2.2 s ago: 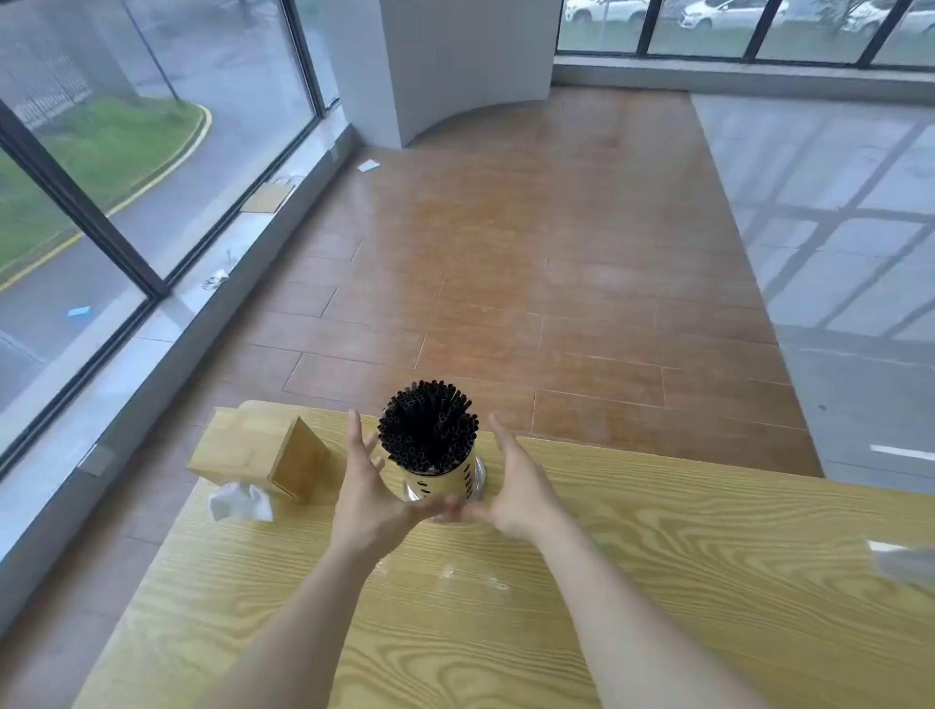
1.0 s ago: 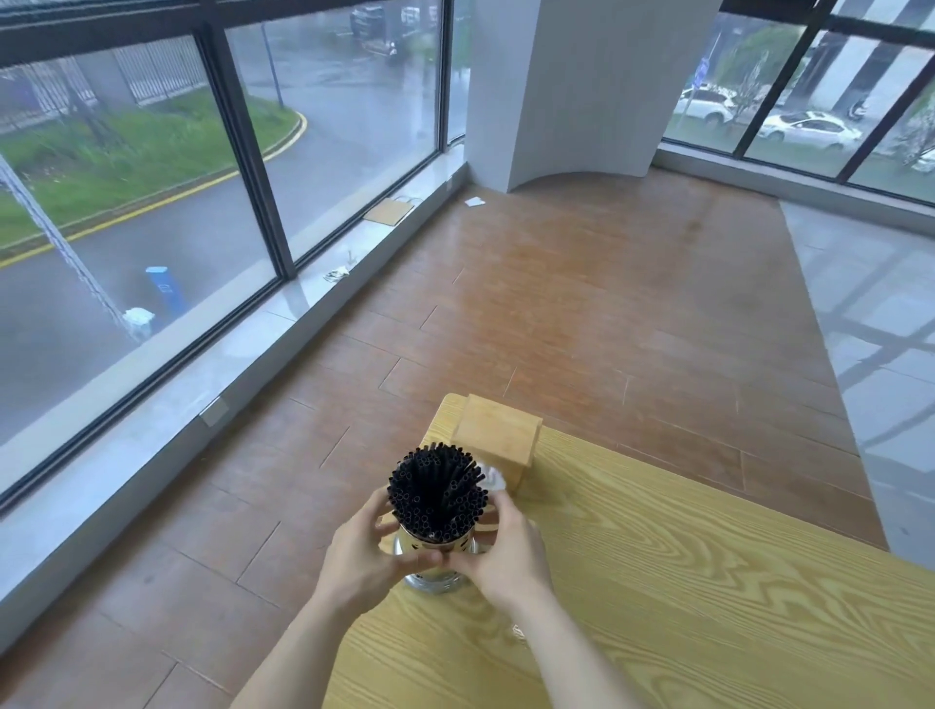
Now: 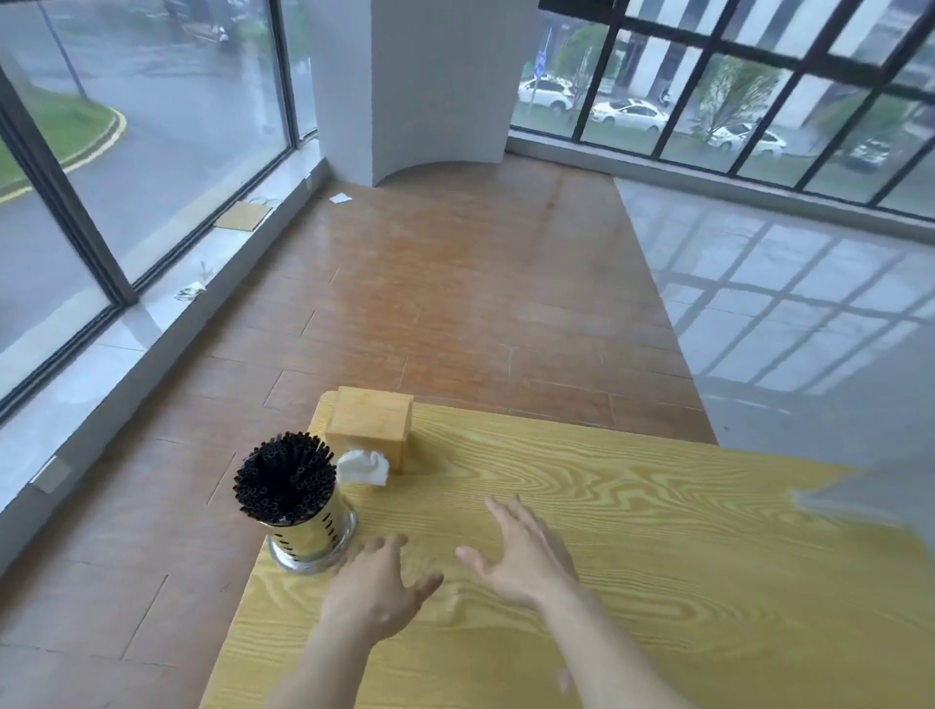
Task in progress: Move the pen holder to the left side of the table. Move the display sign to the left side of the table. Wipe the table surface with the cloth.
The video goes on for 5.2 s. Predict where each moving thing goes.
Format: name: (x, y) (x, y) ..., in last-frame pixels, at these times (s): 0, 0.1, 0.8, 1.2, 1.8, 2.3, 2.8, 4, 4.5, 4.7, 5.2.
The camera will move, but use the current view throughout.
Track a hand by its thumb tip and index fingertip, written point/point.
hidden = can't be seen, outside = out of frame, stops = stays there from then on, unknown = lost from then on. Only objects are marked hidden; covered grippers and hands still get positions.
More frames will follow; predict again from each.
white acrylic display sign: (884, 490) (884, 490) (884, 490) outside outside (817, 457) (499, 534) (252, 653) (236, 656) stops
left hand: (442, 569)/(405, 529) (481, 554)/(446, 498) outside/(913, 441) outside/(921, 438) outside/(913, 431) (850, 473)/(765, 433) (484, 613)/(413, 557) outside outside/(412, 671) outside/(551, 636) outside/(838, 690)
right hand: (456, 545)/(489, 488) (490, 549)/(520, 487) outside outside outside (879, 477)/(891, 459) (565, 558)/(587, 519) (325, 665)/(382, 566) (546, 662)/(572, 583) (674, 672)/(693, 605) outside

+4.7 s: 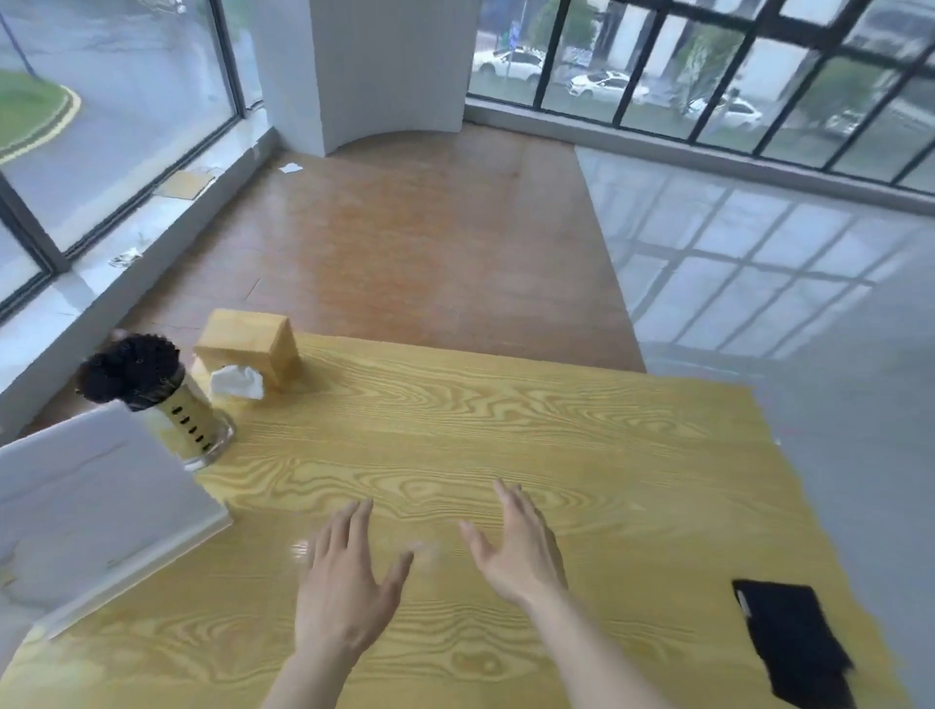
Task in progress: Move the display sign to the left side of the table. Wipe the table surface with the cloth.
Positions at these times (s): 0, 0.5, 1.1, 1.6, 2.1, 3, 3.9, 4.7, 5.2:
dark folded cloth: (796, 643) (796, 643) (799, 639) (661, 560) (444, 539) (423, 504) (385, 491) (426, 564) (421, 520)
left hand: (410, 544)/(365, 493) (672, 607)/(633, 539) (689, 620)/(661, 556) (545, 578)/(510, 527) (360, 583)/(296, 567) (348, 575)/(288, 567) (348, 575)/(291, 566) stops
right hand: (466, 515)/(504, 471) (736, 588)/(771, 566) (750, 605)/(776, 582) (621, 543)/(622, 514) (401, 552)/(397, 512) (388, 523)/(383, 483) (351, 486)/(339, 462) (402, 620)/(373, 580) (387, 546)/(377, 507)

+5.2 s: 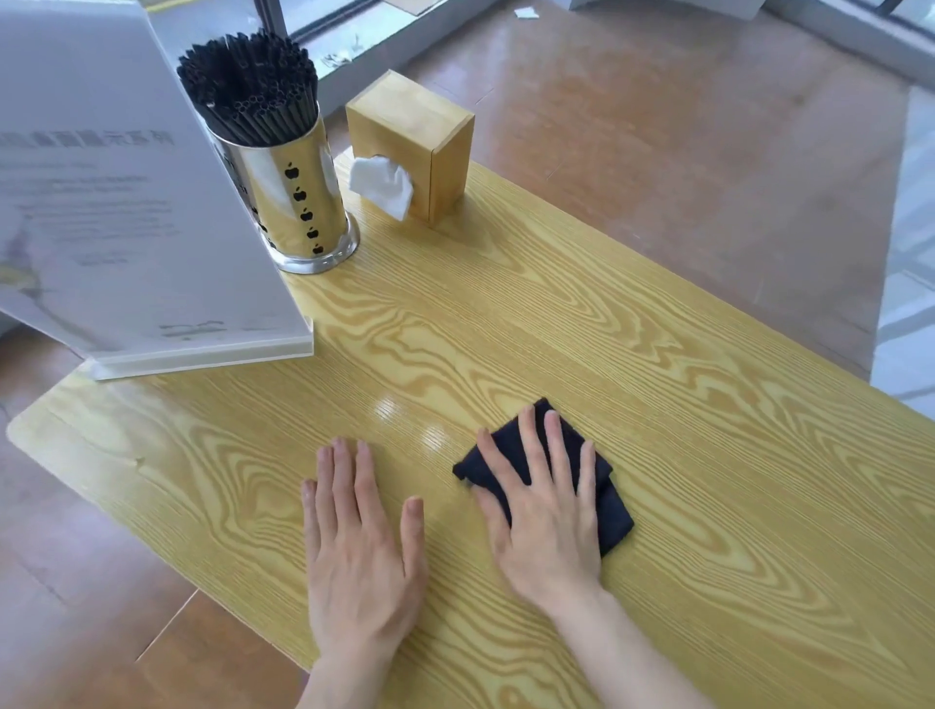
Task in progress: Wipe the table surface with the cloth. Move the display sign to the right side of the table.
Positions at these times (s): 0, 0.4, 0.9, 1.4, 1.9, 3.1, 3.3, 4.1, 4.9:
dark folded cloth: (544, 482) (460, 404) (484, 519) (571, 572) outside outside outside stops
left hand: (408, 497)/(357, 446) (400, 495)/(355, 446) (420, 499)/(371, 444) (439, 508)/(380, 449) (592, 686)/(571, 572) outside outside outside (193, 368)/(206, 315)
right hand: (481, 487)/(489, 429) (401, 405)/(410, 355) (424, 536)/(417, 475) (499, 562)/(519, 500) (597, 682)/(629, 615) outside outside outside (303, 382)/(423, 320)

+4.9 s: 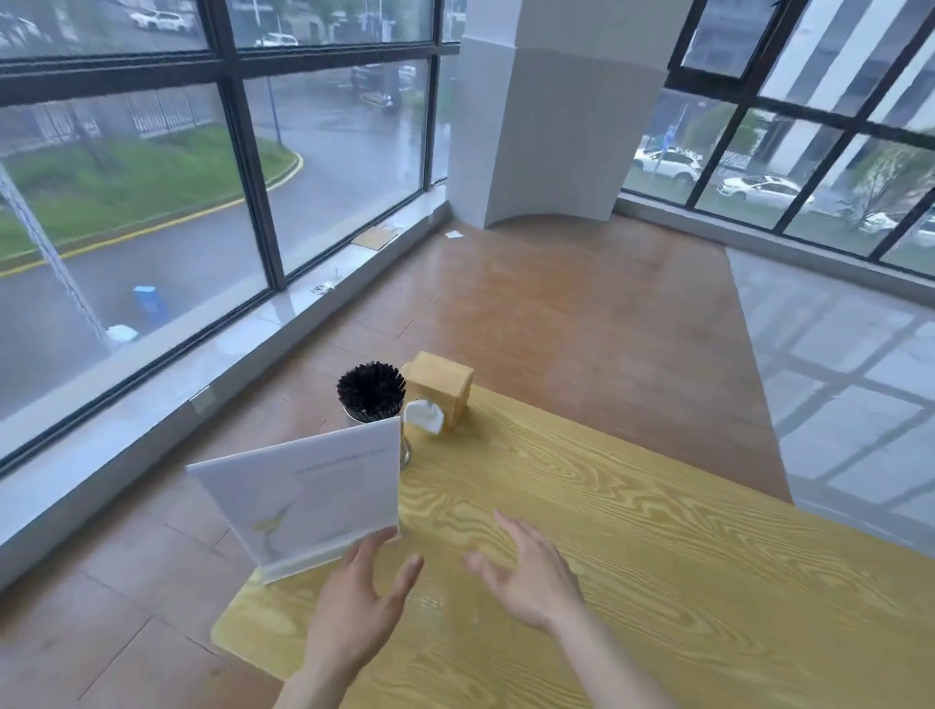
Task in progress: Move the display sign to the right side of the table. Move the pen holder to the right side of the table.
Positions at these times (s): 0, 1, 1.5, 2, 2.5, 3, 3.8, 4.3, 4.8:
white acrylic display sign: (314, 497) (384, 503) (592, 512) (822, 539) (893, 530) (903, 533) (904, 553) stops
left hand: (418, 556)/(397, 528) (335, 519)/(291, 485) (598, 519)/(560, 480) (916, 557)/(858, 519) outside/(929, 510) outside/(922, 506) (874, 530)/(815, 473) (608, 490)/(565, 442) (413, 467)/(387, 449)
right hand: (464, 553)/(494, 509) (427, 511)/(436, 472) (693, 556)/(701, 526) outside outside outside (884, 555)/(907, 537) (620, 493)/(647, 461) (454, 465)/(480, 436)

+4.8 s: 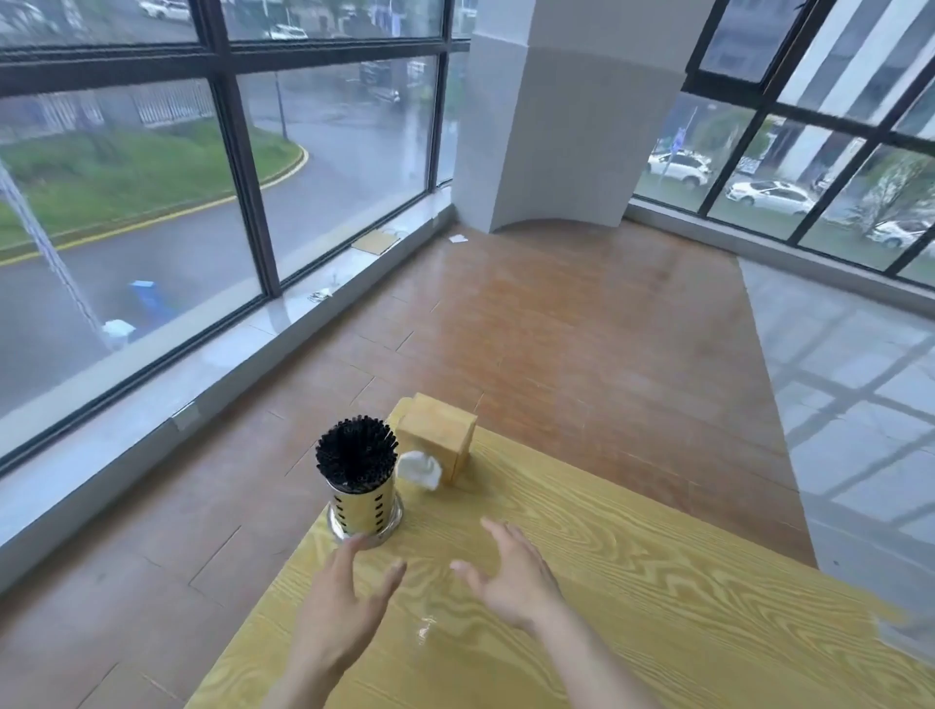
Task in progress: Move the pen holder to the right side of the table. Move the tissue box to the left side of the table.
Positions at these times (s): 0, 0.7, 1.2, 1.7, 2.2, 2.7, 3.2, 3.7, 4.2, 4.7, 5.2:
metal holder with black straws: (359, 478) (361, 478) (393, 499) (530, 482) (571, 458) stops
left hand: (403, 563)/(373, 530) (356, 509)/(320, 455) (388, 529)/(368, 482) (529, 507)/(514, 460) (576, 474)/(557, 432) (570, 485)/(555, 434) (565, 488)/(539, 432) (490, 487)/(484, 443) (409, 440)/(403, 403) (411, 441)/(414, 406) (419, 416)/(415, 392)
right hand: (452, 559)/(484, 512) (363, 518)/(404, 466) (410, 530)/(427, 493) (556, 508)/(569, 484) (596, 483)/(606, 462) (591, 488)/(606, 460) (597, 488)/(622, 471) (508, 498)/(539, 474) (451, 465)/(475, 451) (448, 460)/(474, 446) (453, 436)/(462, 434)

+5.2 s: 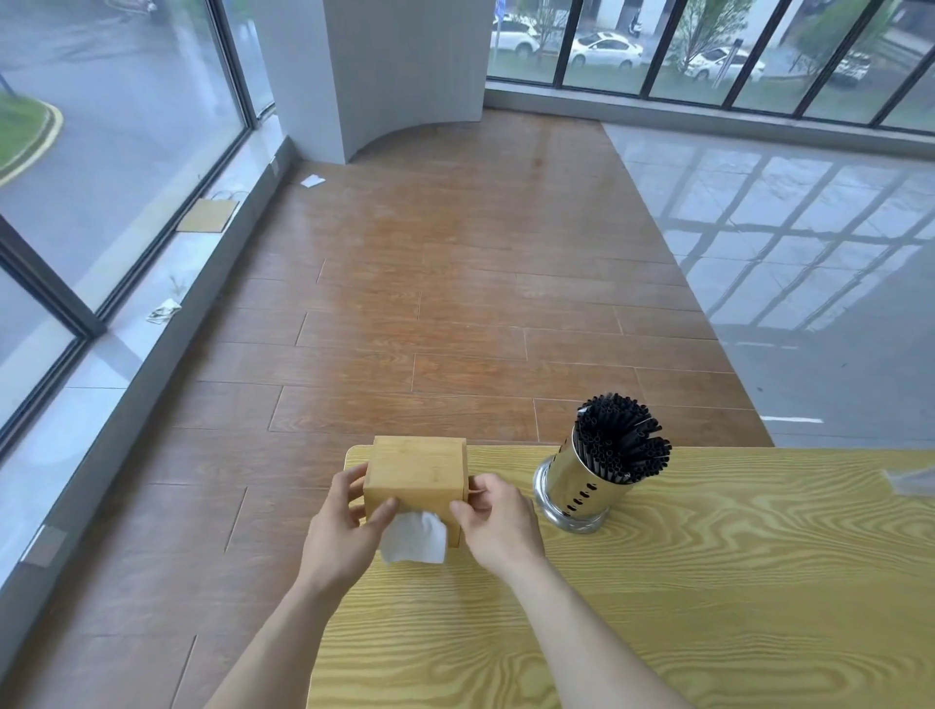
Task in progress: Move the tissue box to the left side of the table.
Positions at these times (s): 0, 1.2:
right hand: (452, 505)/(459, 493) (454, 511)/(464, 461)

